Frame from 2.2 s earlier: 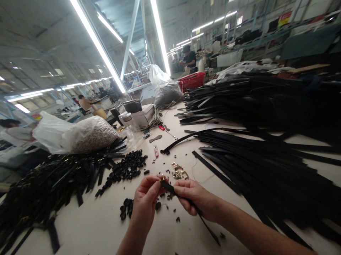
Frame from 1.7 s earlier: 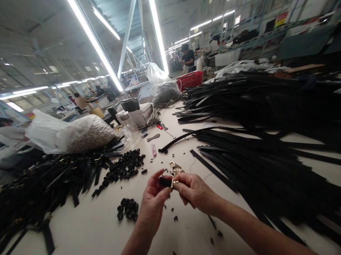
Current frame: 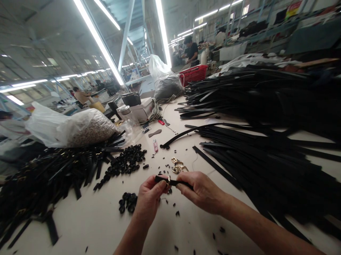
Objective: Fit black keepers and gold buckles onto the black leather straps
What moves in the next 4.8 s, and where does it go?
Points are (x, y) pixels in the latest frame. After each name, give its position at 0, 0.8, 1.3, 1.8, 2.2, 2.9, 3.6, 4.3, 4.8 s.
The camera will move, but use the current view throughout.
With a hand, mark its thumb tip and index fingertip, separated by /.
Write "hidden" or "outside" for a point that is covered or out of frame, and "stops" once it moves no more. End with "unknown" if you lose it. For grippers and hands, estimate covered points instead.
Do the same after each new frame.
black leather strap: (178, 183) (183, 181) (183, 185) (179, 189) (175, 174) (173, 160) (172, 157) (169, 162) (167, 165)
gold buckle: (169, 181) (176, 180) (173, 187) (172, 190) (170, 183) (177, 183) (175, 171) hidden hidden
left hand: (166, 180)/(165, 178) (169, 182)/(169, 177) (174, 191)/(173, 175) (175, 192)/(173, 190) (171, 183)/(170, 186) (182, 186)/(182, 191) (144, 170)/(143, 171) (163, 174)/(163, 174) (164, 178)/(163, 176)
right hand: (178, 185)/(178, 190) (177, 182)/(180, 187) (176, 189)/(179, 197) (177, 185)/(187, 193) (177, 181)/(179, 182) (174, 178)/(173, 189) (178, 172)/(179, 178) (176, 177)/(180, 185) (174, 181)/(179, 189)

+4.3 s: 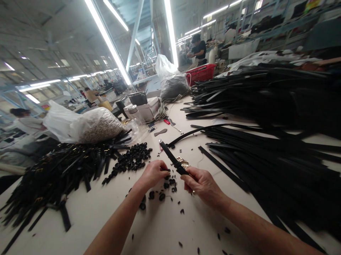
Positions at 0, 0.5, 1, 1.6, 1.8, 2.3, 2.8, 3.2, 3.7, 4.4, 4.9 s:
black leather strap: (175, 161) (173, 164) (170, 166) (173, 169) (173, 169) (169, 174) (165, 177) (167, 177) (158, 169) hidden hidden
black keeper loop: hidden (169, 179) (172, 178) (179, 182) (181, 181) (176, 179) (178, 182) (179, 179) (170, 175) hidden hidden
left hand: (168, 173)/(168, 173) (170, 176)/(169, 175) (171, 175)/(170, 175) (178, 183)/(178, 182) (179, 183)/(180, 182) (169, 172)/(170, 171) (175, 180)/(176, 176) (177, 180)/(180, 176) (164, 172)/(169, 168) (114, 186)/(114, 183) (154, 198)/(157, 193)
right hand: (181, 176)/(185, 184) (180, 179)/(184, 188) (179, 183)/(179, 189) (178, 190)/(178, 192) (178, 189)/(178, 190) (182, 183)/(185, 191) (181, 184)/(184, 193) (179, 184)/(182, 192) unknown

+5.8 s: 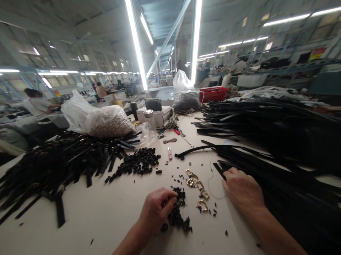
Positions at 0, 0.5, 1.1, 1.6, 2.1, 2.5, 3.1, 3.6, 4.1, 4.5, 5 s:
black leather strap: (226, 178) (231, 180) (229, 178) (212, 174) (197, 205) (196, 206) (198, 209) (197, 205) (193, 213) (203, 205) (204, 207)
black keeper loop: hidden hidden hidden (173, 195) (174, 201) (176, 202) (183, 201) (183, 201) hidden hidden hidden
black keeper loop: hidden hidden hidden hidden hidden hidden hidden hidden hidden (151, 223) (152, 216)
left hand: (174, 198)/(177, 199) (176, 204)/(179, 203) (177, 204)/(178, 202) (175, 200)/(175, 193) (172, 195)/(171, 190) (175, 197)/(173, 184) (180, 208)/(182, 211) (178, 200)/(175, 211) (182, 207)/(182, 213) (155, 201)/(153, 205) (152, 219)/(155, 215)
right hand: (226, 179)/(226, 180) (235, 182)/(231, 184) (233, 180)/(230, 181) (217, 175)/(213, 176) (193, 207)/(190, 206) (190, 210)/(186, 206) (192, 203)/(194, 209) (192, 207)/(190, 205) (188, 210)/(186, 210) (192, 201)/(194, 205) (190, 203)/(192, 207)

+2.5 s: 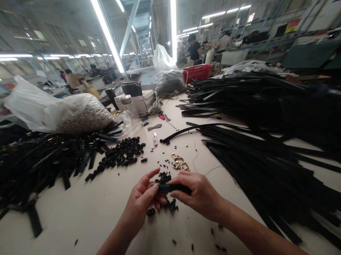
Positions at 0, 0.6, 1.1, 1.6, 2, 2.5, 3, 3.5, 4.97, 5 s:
black leather strap: (180, 188) (181, 191) (179, 187) (174, 197) (186, 188) (189, 190) (190, 187) (187, 192) (207, 162) (208, 162)
black keeper loop: hidden hidden hidden hidden (134, 214) (136, 205) (165, 182) (168, 189) hidden hidden
left hand: (157, 183)/(158, 170) (162, 194)/(165, 196) (161, 186)/(159, 196) (165, 191)/(166, 197) (138, 191)/(137, 195) (138, 208)/(141, 203) (165, 183)/(162, 179) (172, 192)/(166, 187) (157, 179)/(157, 181) (160, 178)/(160, 179)
right hand: (173, 193)/(170, 189) (175, 186)/(178, 191) (175, 190)/(173, 188) (170, 194)/(170, 193) (175, 184)/(178, 187) (174, 186)/(177, 189) (176, 185)/(176, 187) (170, 200)/(168, 179) (193, 158)/(192, 160) (194, 158)/(193, 160)

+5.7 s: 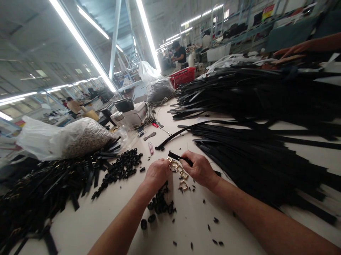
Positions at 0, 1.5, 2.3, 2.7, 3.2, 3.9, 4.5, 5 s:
black leather strap: (189, 162) (183, 173) (178, 181) (183, 188) (183, 183) (182, 177) (179, 173) (179, 182)
gold buckle: hidden (162, 185) (161, 182) (154, 176) (166, 183) (164, 179) (156, 179) (156, 179)
left hand: (168, 166)/(173, 169) (161, 183)/(159, 176) (159, 182)/(159, 182) (153, 178)/(151, 177) (162, 185)/(166, 185) (165, 182)/(161, 178) (152, 179)/(153, 174) (154, 178)/(155, 174)
right hand: (182, 160)/(182, 162) (170, 181)/(174, 181) (165, 189)/(166, 184) (176, 204)/(169, 205) (165, 180)/(171, 187) (167, 176)/(167, 179) (173, 173)/(174, 178) (170, 184)/(165, 185)

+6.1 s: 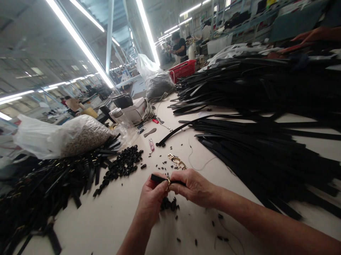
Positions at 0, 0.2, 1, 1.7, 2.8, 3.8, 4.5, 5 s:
black leather strap: (179, 183) (180, 184) (179, 180) (180, 179) (179, 181) (171, 170) (168, 149) (167, 153)
gold buckle: (169, 182) (170, 182) (171, 179) (172, 178) (173, 177) (168, 181) (173, 168) hidden
left hand: (168, 181)/(164, 179) (167, 183)/(165, 181) (171, 181)/(169, 178) (165, 178)/(166, 181) (167, 184)/(170, 176) (170, 182)/(169, 182) (153, 177)/(153, 177) (158, 186)/(159, 187)
right hand: (169, 187)/(173, 192) (169, 186)/(175, 191) (175, 180)/(175, 187) (171, 183)/(177, 186) (172, 184)/(178, 188) (166, 186)/(168, 181) (173, 169)/(172, 174) (174, 169)/(177, 175)

